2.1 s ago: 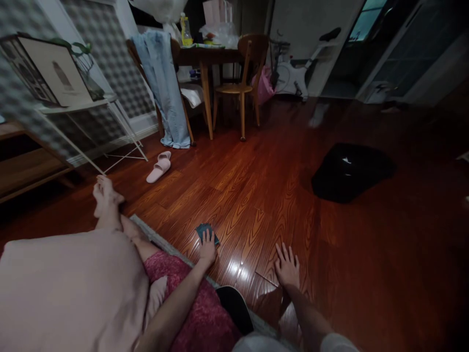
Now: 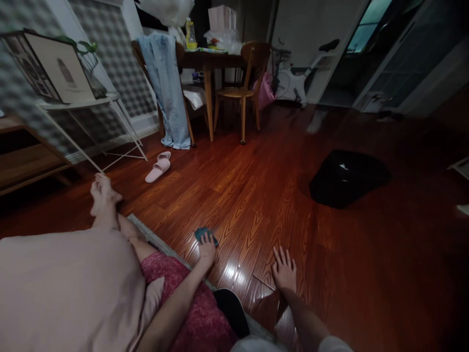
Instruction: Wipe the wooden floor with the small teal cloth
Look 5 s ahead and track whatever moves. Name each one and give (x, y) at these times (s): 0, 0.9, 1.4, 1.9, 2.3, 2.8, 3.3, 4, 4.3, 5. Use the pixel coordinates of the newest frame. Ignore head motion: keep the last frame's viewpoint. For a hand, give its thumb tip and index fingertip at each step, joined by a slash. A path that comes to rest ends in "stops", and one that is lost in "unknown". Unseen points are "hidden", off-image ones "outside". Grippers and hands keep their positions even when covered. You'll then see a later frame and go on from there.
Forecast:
small teal cloth: (206, 237) (200, 240) (203, 238) (222, 246) (198, 238) (212, 236) (222, 245) (220, 242) (210, 233) (208, 233)
left hand: (210, 246)/(211, 236) (206, 248)/(205, 238) (211, 247)/(209, 234) (226, 260)/(229, 245) (207, 249)/(204, 235) (214, 249)/(217, 234) (225, 259)/(229, 245) (225, 258)/(226, 242) (214, 246)/(214, 232) (214, 245)/(215, 231)

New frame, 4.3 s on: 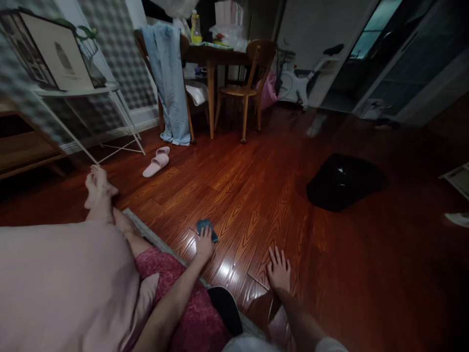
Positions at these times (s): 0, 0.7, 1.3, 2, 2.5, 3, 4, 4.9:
small teal cloth: (207, 231) (205, 231) (216, 235) (211, 234) (225, 242) (222, 246) (212, 245) (191, 234)
left hand: (210, 243)/(211, 229) (211, 243)/(212, 229) (220, 253)/(223, 236) (213, 243)/(218, 232) (223, 252)/(232, 242) (222, 258)/(229, 247) (219, 254)/(221, 241) (199, 241)/(198, 230)

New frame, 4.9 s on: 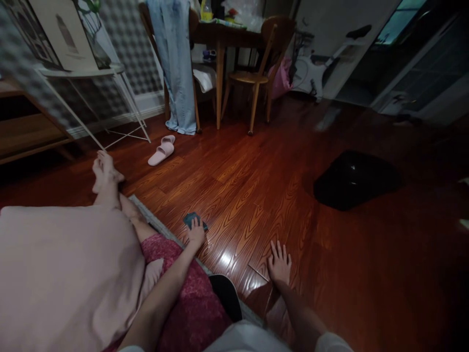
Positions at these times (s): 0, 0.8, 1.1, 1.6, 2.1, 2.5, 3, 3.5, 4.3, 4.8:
small teal cloth: (195, 223) (195, 223) (223, 234) (201, 226) (195, 221) (223, 233) (204, 226) (227, 235) (226, 235) (250, 261)
left hand: (202, 230)/(201, 220) (201, 231)/(201, 220) (225, 249)/(231, 235) (207, 236)/(208, 223) (199, 228)/(201, 218) (224, 247)/(230, 235) (209, 236)/(210, 225) (229, 250)/(234, 236) (219, 256)/(218, 238) (219, 255)/(219, 237)
right hand: (272, 256)/(272, 242) (272, 256)/(272, 242) (272, 257)/(272, 242) (272, 257)/(272, 242) (272, 257)/(272, 242) (272, 256)/(272, 243) (272, 256)/(272, 242) (272, 256)/(272, 242) (229, 250)/(225, 235) (247, 283)/(244, 262)

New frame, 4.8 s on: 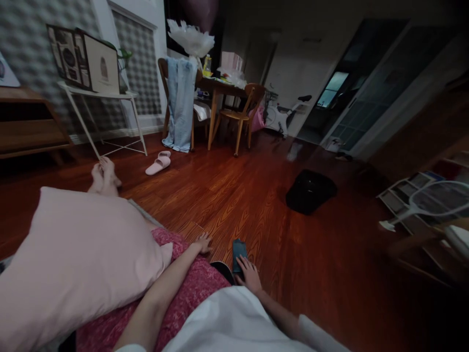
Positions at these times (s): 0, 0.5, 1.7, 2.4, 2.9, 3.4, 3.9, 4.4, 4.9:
small teal cloth: (240, 256) (242, 240) (245, 262) (247, 248) (270, 258) (246, 268) (245, 241) (239, 261) (236, 253)
right hand: (238, 276)/(234, 258) (239, 251)/(236, 235) (242, 277)/(239, 255) (242, 257)/(242, 241) (261, 262)/(266, 249) (242, 281)/(240, 260) (235, 246)/(240, 234) (233, 273)/(232, 254) (231, 264)/(231, 246)

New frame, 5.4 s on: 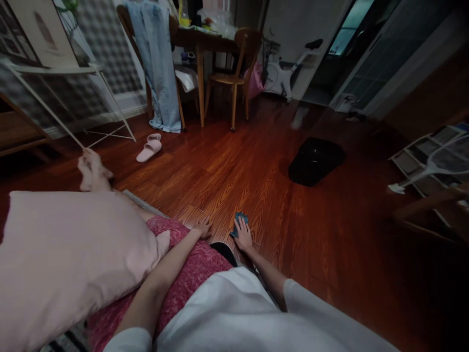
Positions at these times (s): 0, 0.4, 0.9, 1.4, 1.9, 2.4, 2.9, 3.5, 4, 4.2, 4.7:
small teal cloth: (240, 225) (241, 233) (242, 221) (244, 243) (255, 210) (252, 240) (254, 216) (258, 238) (251, 226) (252, 245) (262, 217)
right hand: (233, 234)/(234, 220) (237, 244)/(234, 228) (235, 229)/(237, 216) (243, 259)/(236, 239) (247, 215)/(250, 206) (246, 251)/(246, 234) (245, 220)/(250, 210) (253, 247)/(252, 233) (244, 234)/(245, 221) (251, 258)/(246, 241) (252, 219)/(257, 211)

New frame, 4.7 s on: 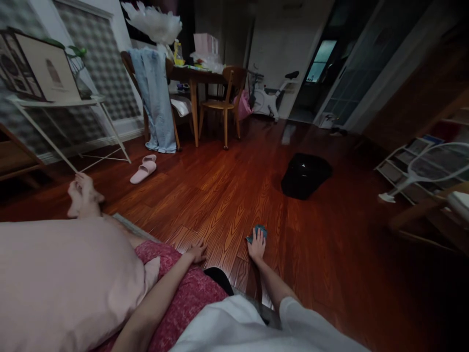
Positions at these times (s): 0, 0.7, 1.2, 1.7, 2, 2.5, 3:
small teal cloth: (258, 235) (275, 243) (234, 254) (240, 231) (238, 244) (240, 236) (238, 262)
right hand: (248, 238)/(253, 228) (267, 246)/(270, 237) (232, 268)/(227, 249) (234, 239)/(234, 227) (232, 256)/(231, 240) (234, 245)/(234, 231) (237, 278)/(230, 257)

